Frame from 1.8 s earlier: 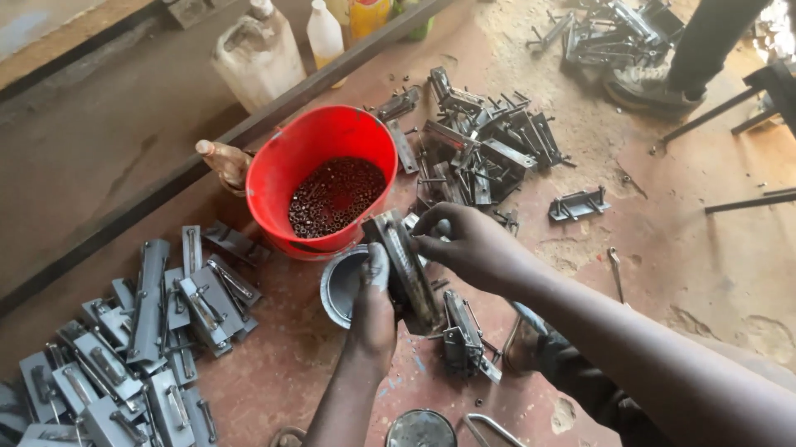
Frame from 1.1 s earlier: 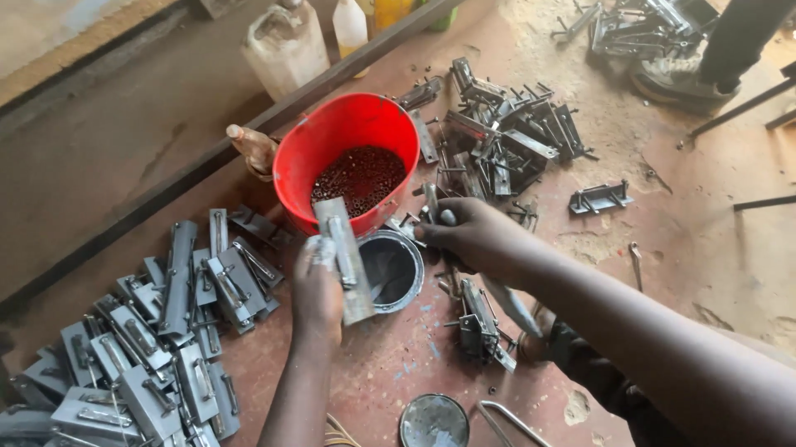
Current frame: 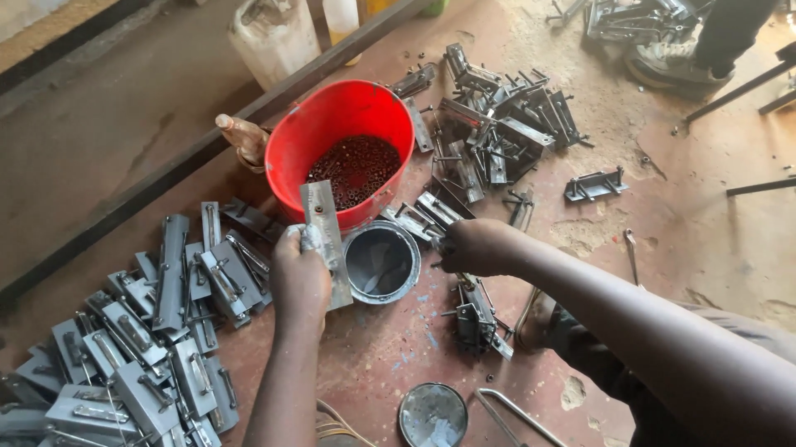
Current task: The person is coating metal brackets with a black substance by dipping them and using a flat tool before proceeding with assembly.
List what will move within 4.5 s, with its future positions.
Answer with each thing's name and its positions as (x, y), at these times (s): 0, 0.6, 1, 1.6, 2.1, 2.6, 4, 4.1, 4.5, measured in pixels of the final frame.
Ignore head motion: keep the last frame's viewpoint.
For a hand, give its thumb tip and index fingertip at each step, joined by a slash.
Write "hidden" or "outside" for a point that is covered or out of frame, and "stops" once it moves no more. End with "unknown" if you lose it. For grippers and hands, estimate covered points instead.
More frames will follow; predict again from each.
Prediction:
flat paintbrush coated in grey paint: (454, 262) (491, 257) (484, 242) (460, 242) (462, 248) (397, 243) (384, 249) (393, 242) (402, 206)
metal angle bracket with holes: (326, 245) (401, 251) (403, 206) (378, 187) (365, 197) (295, 178) (261, 208) (267, 211) (305, 220)
long dark bolt: (420, 248) (436, 289) stops
left hand: (312, 236)/(316, 228) (398, 229)/(408, 232) (401, 240)/(398, 234) (342, 204)/(355, 205) (336, 221)/(335, 214) (262, 224)/(261, 221) (222, 240)/(229, 223) (218, 244)/(225, 227) (262, 239)/(267, 227)
right hand: (443, 265)/(453, 257) (408, 207)/(425, 209) (424, 156)/(435, 171) (418, 140)/(427, 161) (417, 169)/(414, 178) (387, 209)/(399, 225) (391, 252)/(381, 238) (400, 243)/(393, 231) (440, 152)/(423, 184)

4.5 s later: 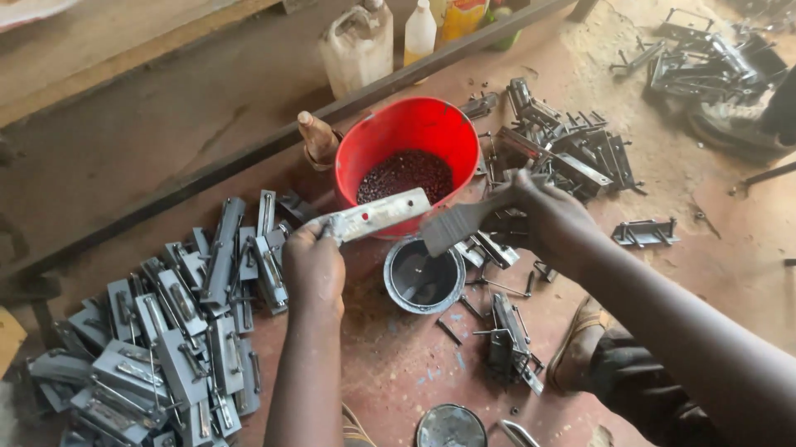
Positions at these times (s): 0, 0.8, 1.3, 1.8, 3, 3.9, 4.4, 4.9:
flat paintbrush coated in grey paint: (468, 217) (467, 192) (508, 167) (506, 172) (456, 183) (443, 197) (510, 137) (510, 138)
metal angle bracket with holes: (377, 216) (429, 225) (392, 213) (407, 214) (404, 201) (410, 204) (401, 204) (396, 206)
left hand: (337, 227)/(339, 217) (395, 220)/(400, 216) (343, 216)/(346, 213) (362, 215)/(366, 210) (357, 213)/(361, 217) (363, 216)/(365, 214) (346, 225)/(352, 225) (339, 226)/(346, 227)
right hand: (517, 171)/(491, 200) (500, 158)/(497, 171) (535, 138)/(539, 143) (534, 137)/(535, 146) (494, 165)/(481, 159) (471, 177)/(461, 173) (545, 122)/(542, 118) (557, 116)/(548, 116)

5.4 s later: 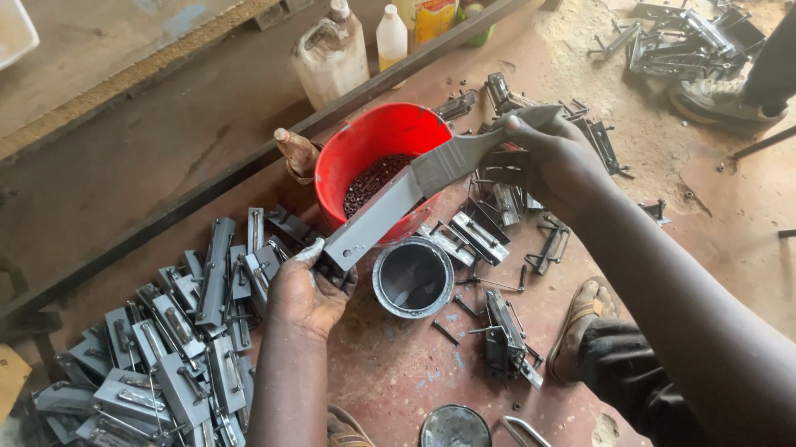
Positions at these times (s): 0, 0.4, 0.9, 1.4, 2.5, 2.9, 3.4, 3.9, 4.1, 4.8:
flat paintbrush coated in grey paint: (468, 153) (425, 196) (501, 140) (487, 148) (403, 205) (390, 221) (413, 192) (437, 182) (427, 179) (445, 172)
metal angle bracket with holes: (377, 217) (385, 221) (384, 220) (352, 278) (379, 238) (392, 249) (388, 232) (359, 222) (359, 222) (350, 221)
left hand: (320, 240)/(325, 240) (334, 239)/(338, 236) (325, 233)/(329, 228) (328, 284)/(340, 274) (352, 250)/(342, 234) (360, 248)/(351, 234) (355, 242)/(342, 236) (313, 248)/(306, 242) (314, 247)/(305, 242) (295, 249)/(293, 249)
right hand: (504, 120)/(497, 124) (451, 163)/(444, 162) (528, 113)/(528, 115) (509, 116)/(514, 123) (418, 197)/(413, 194) (395, 227)/(392, 216) (421, 179)/(426, 183) (447, 176)/(450, 178) (445, 167)/(442, 173) (466, 157)/(464, 163)

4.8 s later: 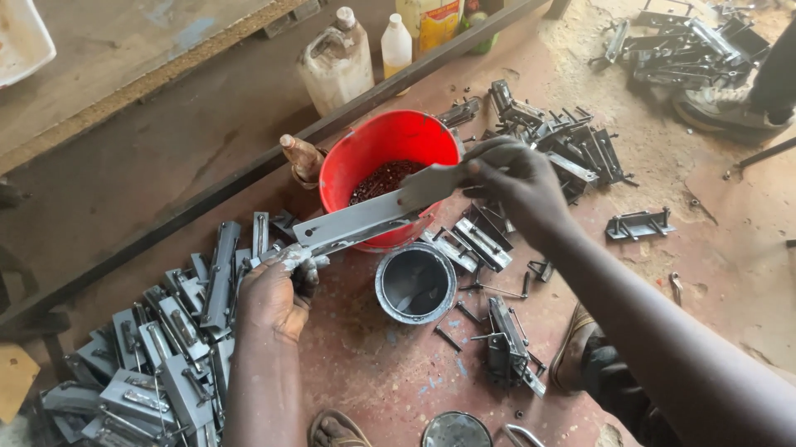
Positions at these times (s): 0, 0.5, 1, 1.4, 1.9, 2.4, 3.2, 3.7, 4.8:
flat paintbrush coated in grey paint: (448, 179) (446, 168) (458, 177) (422, 207) (479, 178) (474, 190) (483, 177) (425, 191) (475, 166)
metal angle bracket with holes: (354, 226) (363, 225) (374, 220) (375, 226) (370, 216) (380, 220) (373, 215) (403, 220) (372, 212)
left hand: (299, 252)/(298, 252) (318, 247)/(311, 244) (336, 239)/(327, 234) (367, 236)/(359, 232) (323, 239)/(313, 233) (336, 238)/(327, 233) (326, 238)/(318, 234) (355, 237)/(350, 237) (325, 236)/(320, 229)
right hand: (469, 164)/(467, 170) (476, 155)/(474, 162) (471, 167)/(472, 174) (435, 176)/(443, 181) (488, 147)/(492, 151) (488, 164)/(492, 169) (500, 150)/(505, 151) (436, 182)/(438, 184) (499, 139)/(502, 138)

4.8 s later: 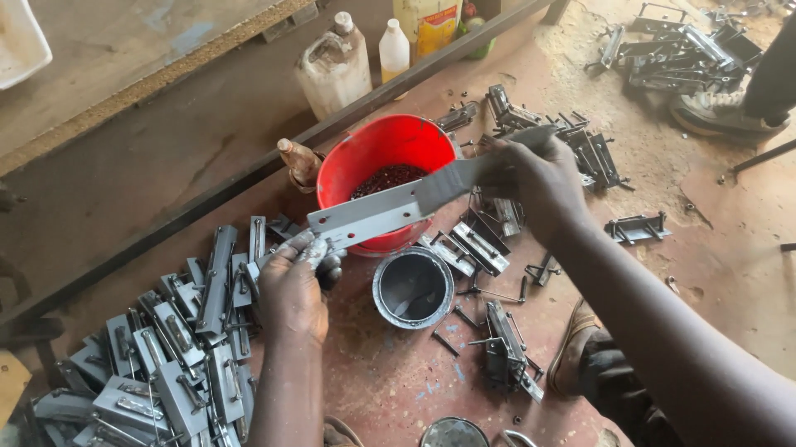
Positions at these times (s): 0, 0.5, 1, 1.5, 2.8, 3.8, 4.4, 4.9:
flat paintbrush coated in grey paint: (470, 171) (457, 181) (402, 253) (405, 260) (431, 210) (395, 235) (496, 136) (498, 251)
metal angle bracket with holes: (367, 217) (382, 228) (392, 227) (390, 235) (383, 240) (379, 218) (370, 217) (396, 219)
left hand: (320, 242)/(315, 235) (337, 246)/(331, 244) (364, 246)/(358, 247) (373, 251)/(373, 245) (333, 254)/(339, 247) (337, 252)/(324, 261) (331, 252)/(324, 255) (364, 248)/(359, 250)
right hand: (493, 145)/(496, 144) (464, 168)/(468, 167) (394, 257)/(391, 243) (396, 262)/(396, 251) (438, 183)/(440, 200) (411, 223)/(404, 216) (521, 118)/(512, 130) (490, 261)/(502, 272)

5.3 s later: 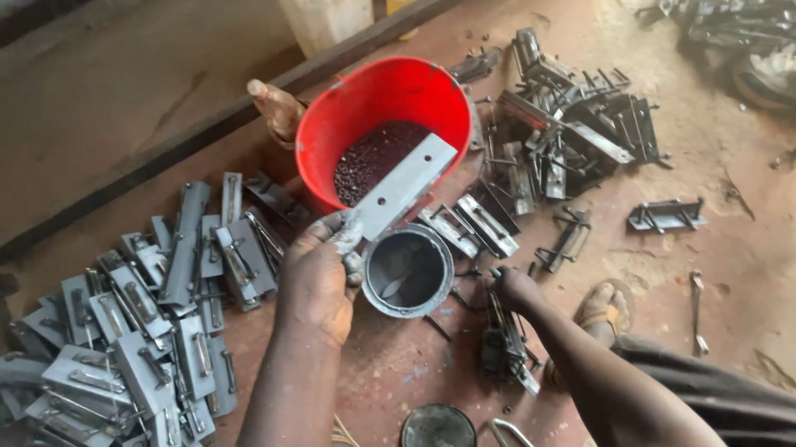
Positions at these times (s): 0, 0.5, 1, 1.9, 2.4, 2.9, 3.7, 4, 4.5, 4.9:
flat paintbrush coated in grey paint: (511, 257) (511, 289) (496, 310) (658, 284) (606, 259) (596, 270) (496, 263) (488, 253) (497, 330) (492, 348)
metal angle bracket with holes: (400, 187) (394, 197) (408, 188) (392, 212) (435, 221) (433, 228) (460, 314) (443, 272) (448, 230) (439, 240)
long dark bolt: (461, 299) (460, 294) hidden hidden (469, 179) (441, 219) hidden hidden hidden hidden
long dark bolt: (438, 328) (438, 328) (443, 323) (470, 309) (546, 270) (503, 303) (482, 389) (474, 423) hidden hidden
left hand: (360, 220)/(357, 218) (358, 218)/(357, 217) (363, 213)/(368, 207) (340, 225)/(348, 199) (381, 222)/(387, 204) (383, 221)/(388, 212) (452, 266)/(469, 269) (432, 233)/(436, 216) (448, 241)/(462, 260) (453, 248)/(450, 269)
right hand: (495, 286)/(497, 278) (463, 303)/(464, 288) (441, 330)/(447, 320) (575, 234)/(567, 232) (536, 179)/(532, 192) (500, 211)/(494, 210) (476, 258)/(459, 260) (477, 279)/(474, 291) (453, 258)/(445, 247) (442, 284)/(435, 274)

